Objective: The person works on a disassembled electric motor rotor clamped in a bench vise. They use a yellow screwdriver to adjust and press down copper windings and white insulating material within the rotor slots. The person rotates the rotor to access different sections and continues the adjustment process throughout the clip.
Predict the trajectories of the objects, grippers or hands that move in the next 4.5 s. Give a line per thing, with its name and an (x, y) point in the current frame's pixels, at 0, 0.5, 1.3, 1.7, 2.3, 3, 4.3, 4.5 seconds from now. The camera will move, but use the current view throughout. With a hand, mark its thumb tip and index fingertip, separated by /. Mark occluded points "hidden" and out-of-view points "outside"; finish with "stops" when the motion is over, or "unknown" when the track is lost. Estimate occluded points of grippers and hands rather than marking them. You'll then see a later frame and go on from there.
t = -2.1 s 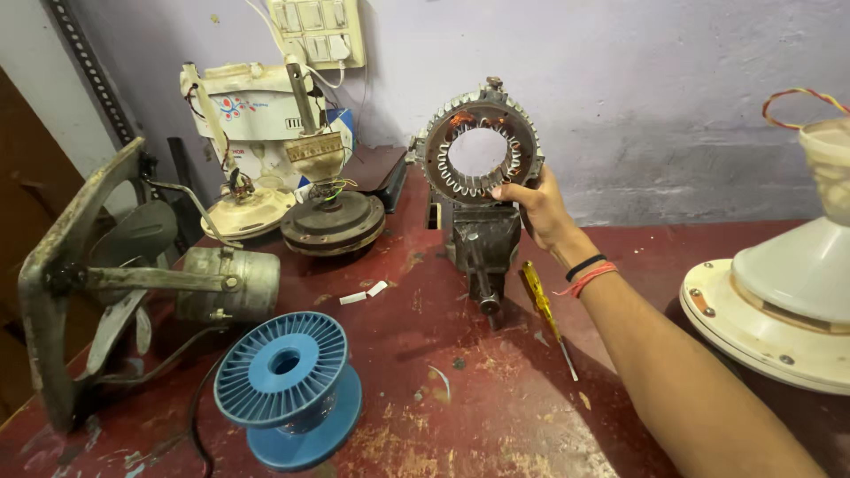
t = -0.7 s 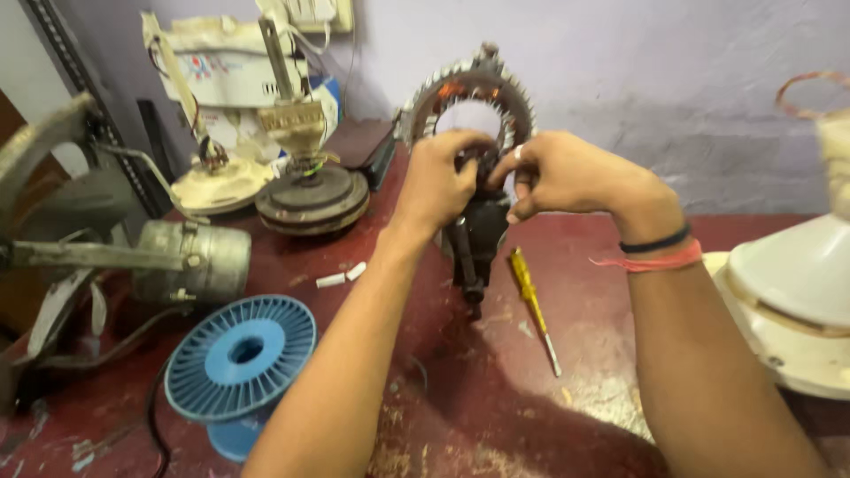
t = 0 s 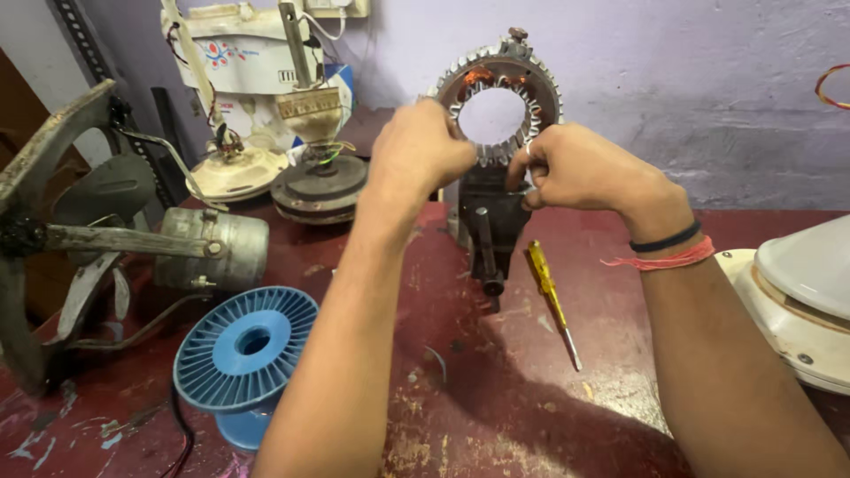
thin copper winding wire: (494, 167) (482, 200) (499, 158) (511, 145) (525, 129) (503, 154) (511, 161) (507, 162)
left hand: (457, 153)/(452, 155) (470, 212)/(462, 222) (484, 150)/(484, 155) (471, 144)/(490, 127) (474, 155)/(501, 122) (480, 150)/(508, 108) (479, 155)/(502, 138) (481, 157)/(501, 119)
right hand: (533, 207)/(514, 186) (520, 214)/(494, 193) (498, 169)/(502, 185) (522, 137)/(530, 161) (536, 123)/(543, 127) (510, 165)/(516, 160) (521, 164)/(521, 151) (520, 167)/(523, 152)

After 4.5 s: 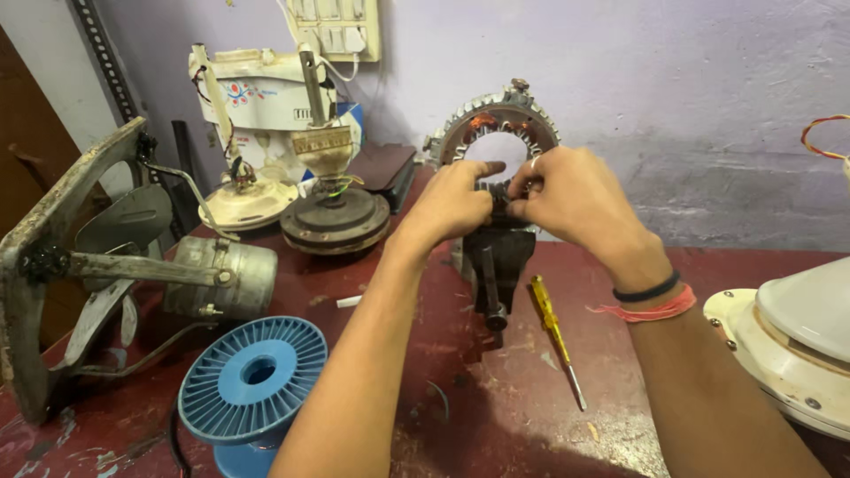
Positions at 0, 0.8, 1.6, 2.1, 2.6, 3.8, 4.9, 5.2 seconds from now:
left hand: (480, 196)/(499, 162) (475, 185)/(503, 152) (488, 205)/(492, 187) (497, 206)/(487, 189) (497, 205)/(489, 187) (498, 207)/(487, 201) (496, 208)/(496, 168) (502, 208)/(496, 158)
right hand: (517, 207)/(520, 193) (508, 201)/(515, 192) (530, 209)/(530, 195) (535, 189)/(541, 202) (522, 195)/(538, 218) stops

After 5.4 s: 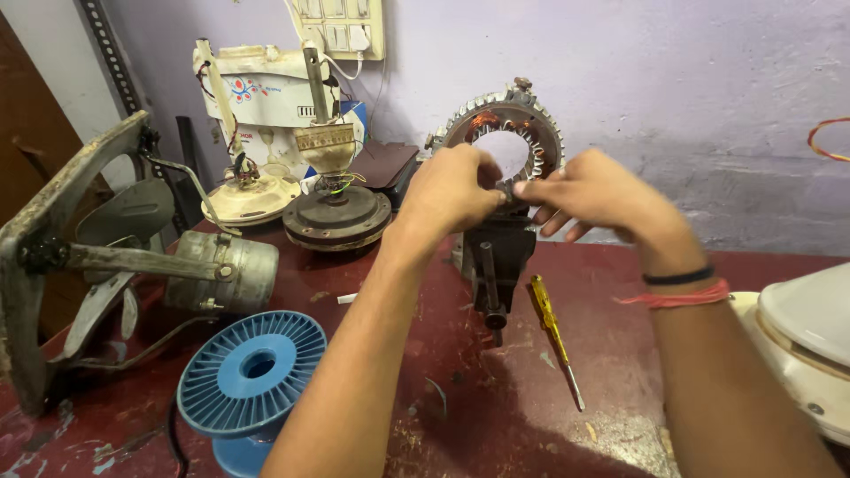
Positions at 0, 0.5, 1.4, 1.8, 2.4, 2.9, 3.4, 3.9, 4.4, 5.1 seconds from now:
thin copper winding wire: (511, 194) (503, 198) (503, 198) (512, 198) (510, 200) (523, 212) (515, 218) (504, 204) (501, 207) (509, 209)
left hand: (496, 201)/(492, 179) (479, 215)/(495, 186) (486, 207)/(489, 192) (523, 199)/(484, 226) (487, 210)/(502, 211) (503, 217)/(521, 216) (511, 263)/(508, 264) (489, 220)/(487, 193) (499, 231)/(490, 204) (526, 232)/(489, 218)
right hand: (523, 188)/(541, 212) (593, 137)/(546, 161) (598, 136)/(519, 163) (598, 138)/(519, 165) (598, 138)/(526, 166) (582, 144)/(534, 159) (518, 197)/(519, 166) (518, 200)/(518, 172) (510, 205)/(511, 167) (514, 209)/(513, 183)

